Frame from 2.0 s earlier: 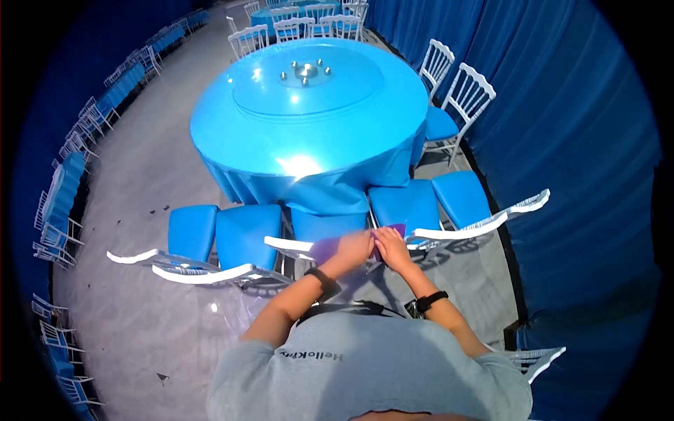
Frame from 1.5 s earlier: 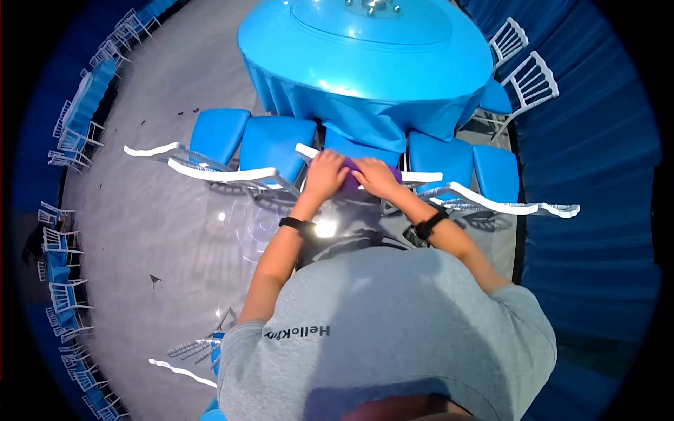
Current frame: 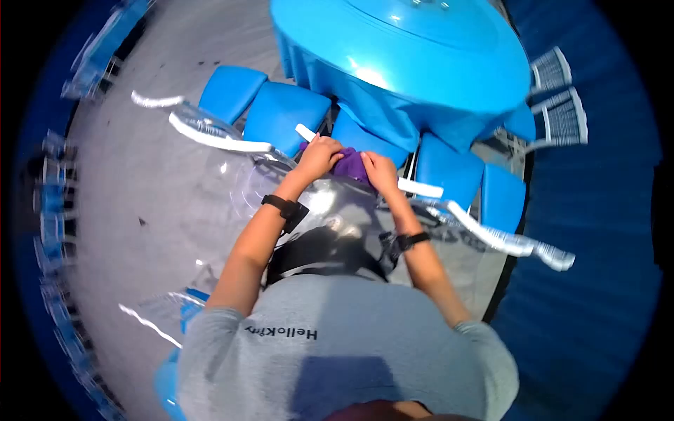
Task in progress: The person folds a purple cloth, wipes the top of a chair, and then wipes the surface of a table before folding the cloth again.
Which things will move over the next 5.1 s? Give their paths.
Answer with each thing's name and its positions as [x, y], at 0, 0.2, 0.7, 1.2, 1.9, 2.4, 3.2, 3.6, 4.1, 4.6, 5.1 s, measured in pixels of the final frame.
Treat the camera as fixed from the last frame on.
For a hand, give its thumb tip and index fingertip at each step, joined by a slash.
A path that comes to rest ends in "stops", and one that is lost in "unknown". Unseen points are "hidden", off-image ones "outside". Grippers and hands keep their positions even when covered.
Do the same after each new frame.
purple cloth: [350, 164] [358, 170] [266, 170] [157, 165] [148, 117] [160, 112] [161, 84] [168, 58] [173, 20] outside outside
white chair with blue seat: [221, 103] [221, 103] [221, 103] [221, 103] [221, 103] [220, 104] [216, 91] [217, 71] [234, 19] outside outside
left hand: [341, 156]/[343, 150] [350, 162]/[351, 155] [249, 178]/[256, 168] [141, 175]/[145, 173] [133, 119]/[136, 110] [152, 97]/[151, 102] [154, 73]/[155, 83] [160, 42]/[158, 50] [175, 4]/[184, 6] outside outside
right hand: [361, 154]/[363, 157] [370, 156]/[370, 160] [284, 152]/[285, 149] [168, 144]/[175, 141] [158, 115]/[164, 100] [153, 108]/[169, 111] [161, 75]/[161, 89] [172, 48]/[173, 59] [178, 13]/[180, 17] outside outside

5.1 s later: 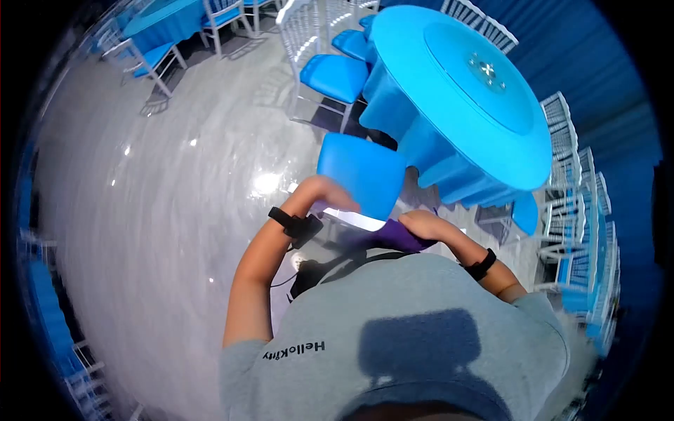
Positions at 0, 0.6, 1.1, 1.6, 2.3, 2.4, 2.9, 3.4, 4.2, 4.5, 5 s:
purple cloth: [398, 236] [327, 137] [280, 95] [256, 59] [240, 85] [237, 71] [267, 38] [270, 36] [253, 51] [273, 33] [286, 13]
white chair with blue seat: [359, 184] [347, 145] [325, 133] [311, 122] [306, 119] stops
left hand: [360, 207]/[347, 208] [322, 115]/[313, 117] [267, 73]/[276, 83] [268, 43]/[274, 54] [267, 41]/[275, 42] [267, 38]/[277, 40] [265, 32]/[272, 32] [288, 27]/[290, 28] [250, 46]/[258, 51] [276, 32]/[283, 34] [280, 9]/[284, 7]
right hand: [402, 220]/[406, 225] [334, 121]/[325, 141] [271, 95]/[294, 104] [251, 60]/[260, 63] [235, 87]/[248, 83] [244, 59]/[253, 63] [268, 36]/[267, 46] [264, 39]/[265, 47] [249, 53]/[251, 57] [263, 32]/[271, 36] [278, 19]/[291, 18]

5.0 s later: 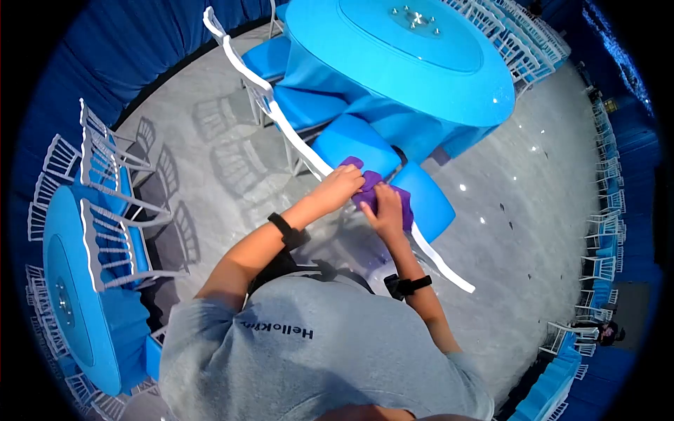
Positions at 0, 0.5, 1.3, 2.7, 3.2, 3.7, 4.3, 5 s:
purple cloth: [370, 187] [268, 113] [205, 31] outside outside outside outside outside
left hand: [360, 194]/[361, 186] [253, 114]/[253, 109] [205, 28]/[209, 23] outside outside outside outside outside
right hand: [363, 204]/[378, 185] [278, 128]/[287, 107] [213, 45]/[224, 33] outside outside outside outside outside

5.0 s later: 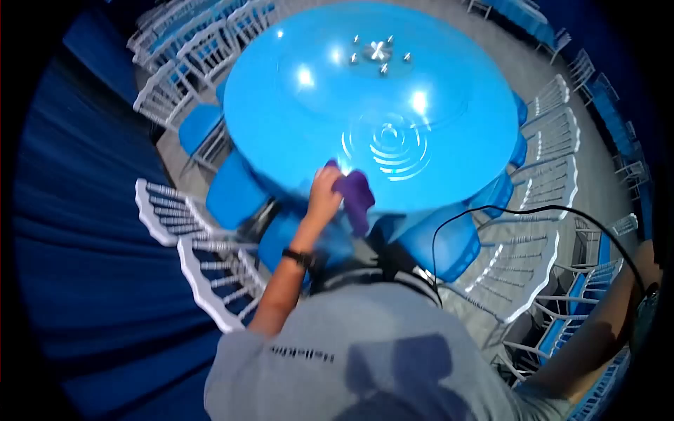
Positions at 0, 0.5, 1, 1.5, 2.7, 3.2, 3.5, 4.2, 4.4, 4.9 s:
purple cloth: [355, 196] [354, 193] [381, 182] [376, 202] [391, 172] [391, 162] [389, 168] [376, 134] [377, 139] [368, 195]
left hand: [337, 190]/[344, 177] [348, 190]/[352, 180] [375, 187]/[378, 174] [376, 197]/[376, 184] [378, 177]/[377, 159] [381, 163]/[381, 147] [378, 178]/[373, 160] [370, 141]/[369, 127] [372, 147]/[368, 133] [361, 211]/[361, 191]

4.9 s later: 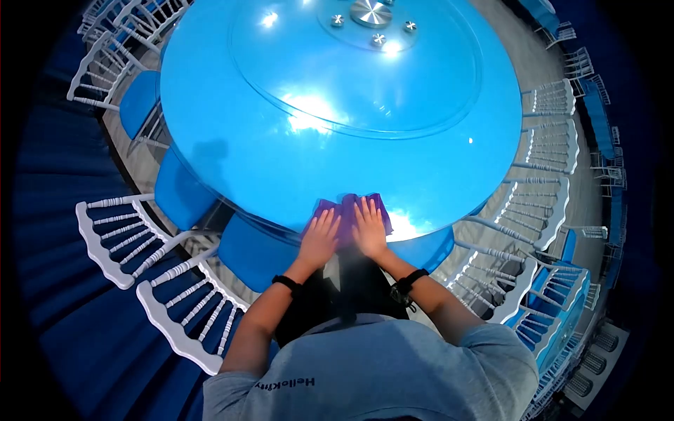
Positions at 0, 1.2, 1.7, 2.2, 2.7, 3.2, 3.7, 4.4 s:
purple cloth: [347, 219] [407, 143] [381, 134] [393, 118] [391, 141] [377, 93] [390, 142] [369, 82]
round glass turntable: [366, 25] [363, 54] [364, 56] [365, 56] [369, 49] [369, 46] [373, 28] [375, 23]
left hand: [338, 240]/[338, 215] [321, 117]/[323, 131] [324, 117]/[326, 126] [330, 119]/[333, 128] [327, 121]/[332, 128] [331, 121]/[335, 130] [329, 120]/[334, 129] [323, 123]/[327, 132]
right hand: [351, 227]/[355, 203] [414, 125]/[418, 114] [365, 119]/[365, 109] [389, 88]/[389, 82] [380, 121]/[381, 113] [375, 66]/[373, 58] [383, 126]/[382, 118] [366, 56]/[366, 51]

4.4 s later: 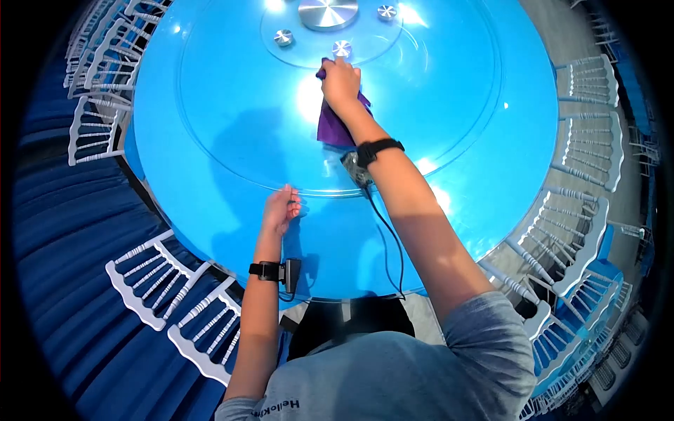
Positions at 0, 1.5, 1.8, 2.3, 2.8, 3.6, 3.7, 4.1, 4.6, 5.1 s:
purple cloth: [336, 116] [349, 204] [343, 136] [358, 212] [366, 134] [331, 309] [319, 359] outside outside outside
left hand: [287, 184]/[294, 191] [324, 191]/[336, 200] [322, 191]/[332, 199] [322, 189]/[330, 201] [332, 192]/[339, 204] [332, 312]/[313, 286] [324, 356]/[299, 343] outside outside outside
right hand: [326, 79]/[324, 73] [344, 171]/[337, 162] [340, 91]/[336, 83] [358, 180]/[355, 170] [362, 92]/[361, 83] [345, 317]/[340, 299] [331, 370]/[326, 353] outside outside outside/[424, 417]

